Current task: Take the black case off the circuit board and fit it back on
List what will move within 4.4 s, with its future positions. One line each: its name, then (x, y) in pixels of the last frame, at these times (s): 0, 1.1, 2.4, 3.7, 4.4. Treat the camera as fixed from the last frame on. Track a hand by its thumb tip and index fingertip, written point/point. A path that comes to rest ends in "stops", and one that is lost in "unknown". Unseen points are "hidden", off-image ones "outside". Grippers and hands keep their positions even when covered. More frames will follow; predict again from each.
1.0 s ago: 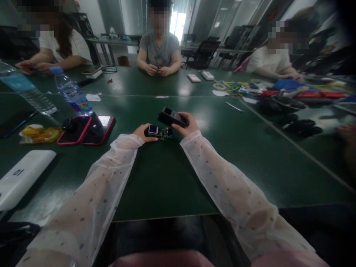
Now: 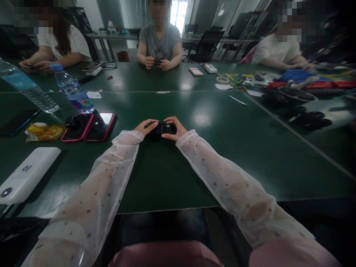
left hand: (158, 122)/(159, 122) (159, 126)/(160, 123) (157, 120)/(159, 123) (156, 117)/(159, 123) (158, 134)/(156, 123)
right hand: (163, 135)/(165, 122) (164, 132)/(168, 123) (164, 130)/(166, 123) (163, 136)/(163, 122) (167, 127)/(169, 117)

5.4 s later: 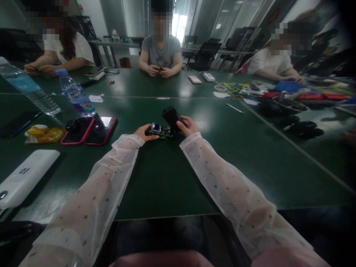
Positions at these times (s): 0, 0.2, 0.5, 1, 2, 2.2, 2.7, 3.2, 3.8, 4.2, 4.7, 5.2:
black plastic case: (174, 120) (171, 123) (166, 125) (165, 128) (162, 132) stops
left hand: (158, 138)/(156, 128) (158, 138)/(156, 129) (158, 138)/(156, 129) (158, 132)/(156, 125) (158, 126)/(158, 126) (158, 128)/(158, 126) (155, 120)/(157, 122) (156, 121)/(160, 126) (149, 116)/(161, 127) (148, 115)/(161, 128) (155, 126)/(156, 124) (156, 124)/(156, 125)
right hand: (177, 122)/(178, 117) (173, 125)/(175, 119) (167, 131)/(170, 122) (165, 134)/(168, 124) (164, 134)/(167, 124) (165, 134)/(167, 124) (165, 131)/(167, 125) (164, 131)/(166, 125) (161, 138)/(164, 125) (163, 137)/(166, 123) (165, 132)/(166, 123) (167, 128)/(168, 125)

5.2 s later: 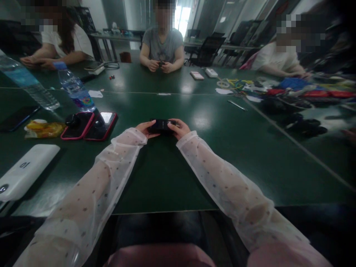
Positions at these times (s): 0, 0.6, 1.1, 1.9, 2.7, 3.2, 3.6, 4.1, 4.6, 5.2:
black plastic case: (163, 126) (163, 126) (163, 126) (176, 114) (179, 116) (177, 121) (177, 115) (166, 123) (163, 127) (163, 129)
left hand: (157, 120)/(157, 121) (156, 119)/(158, 121) (157, 118)/(158, 121) (152, 114)/(157, 123) (159, 135)/(155, 125) (156, 137)/(157, 122) (155, 136)/(156, 121) (155, 137)/(153, 122) (157, 126)/(156, 120) (156, 123)/(157, 122)
right hand: (168, 124)/(169, 121) (164, 131)/(167, 122) (164, 134)/(168, 122) (179, 119)/(180, 112) (179, 123)/(184, 114) (176, 128)/(181, 115) (177, 123)/(181, 111) (167, 131)/(168, 117) (166, 136)/(166, 123) (165, 138)/(166, 124)

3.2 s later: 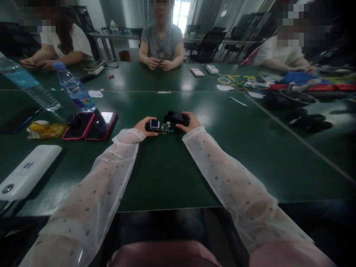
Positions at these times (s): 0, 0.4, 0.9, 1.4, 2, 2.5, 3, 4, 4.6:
black plastic case: (177, 119) (177, 113) (165, 121) (163, 126) (163, 127) (162, 128) (163, 129) (162, 125) (179, 112)
left hand: (156, 136)/(157, 121) (156, 135)/(156, 120) (155, 135)/(153, 121) (157, 124)/(156, 118) (155, 122)/(157, 121) (156, 121)/(157, 121) (157, 122)/(157, 121) (157, 133)/(155, 121) (157, 133)/(156, 120)
right hand: (177, 126)/(181, 113) (176, 121)/(181, 109) (166, 129)/(168, 116) (166, 135)/(166, 122) (165, 136)/(166, 122) (165, 131)/(165, 123) (164, 131)/(166, 123) (163, 132)/(165, 119) (178, 118)/(184, 110)

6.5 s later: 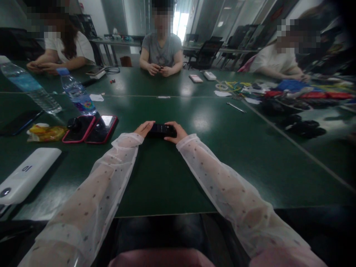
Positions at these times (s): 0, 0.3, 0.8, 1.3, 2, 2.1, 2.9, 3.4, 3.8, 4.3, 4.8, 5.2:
black plastic case: (162, 131) (162, 132) (162, 132) (162, 132) (161, 132) (161, 132) (162, 129) (182, 117) (182, 120) (180, 122) (174, 118) (165, 127)
left hand: (151, 123)/(155, 122) (154, 125)/(156, 124) (157, 126)/(157, 124) (157, 125)/(158, 126) (155, 124)/(157, 127) (154, 124)/(157, 126) (158, 136)/(156, 124) (157, 139)/(156, 124) stops
right hand: (166, 139)/(165, 126) (165, 140)/(165, 127) (164, 133)/(166, 126) (164, 134)/(166, 126) (163, 134)/(165, 128) (163, 133)/(164, 128) (164, 138)/(165, 126) (180, 123)/(187, 115) (180, 126)/(187, 117) (178, 129)/(185, 118) (174, 126)/(179, 115) (167, 135)/(168, 123)

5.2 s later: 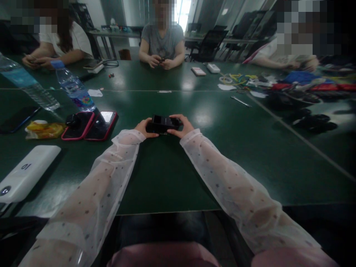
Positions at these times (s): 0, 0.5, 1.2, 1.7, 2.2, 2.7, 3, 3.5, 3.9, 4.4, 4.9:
black plastic case: (167, 123) (165, 127) (165, 129) (165, 130) (165, 129) stops
left hand: (157, 136)/(156, 120) (155, 121)/(158, 120) (160, 128)/(160, 121) (158, 127)/(159, 121) (159, 123)/(160, 121) (160, 134)/(158, 120) (158, 135)/(158, 120) (157, 124)/(158, 120) (158, 123)/(159, 121) (159, 124)/(160, 121) (160, 128)/(158, 121)

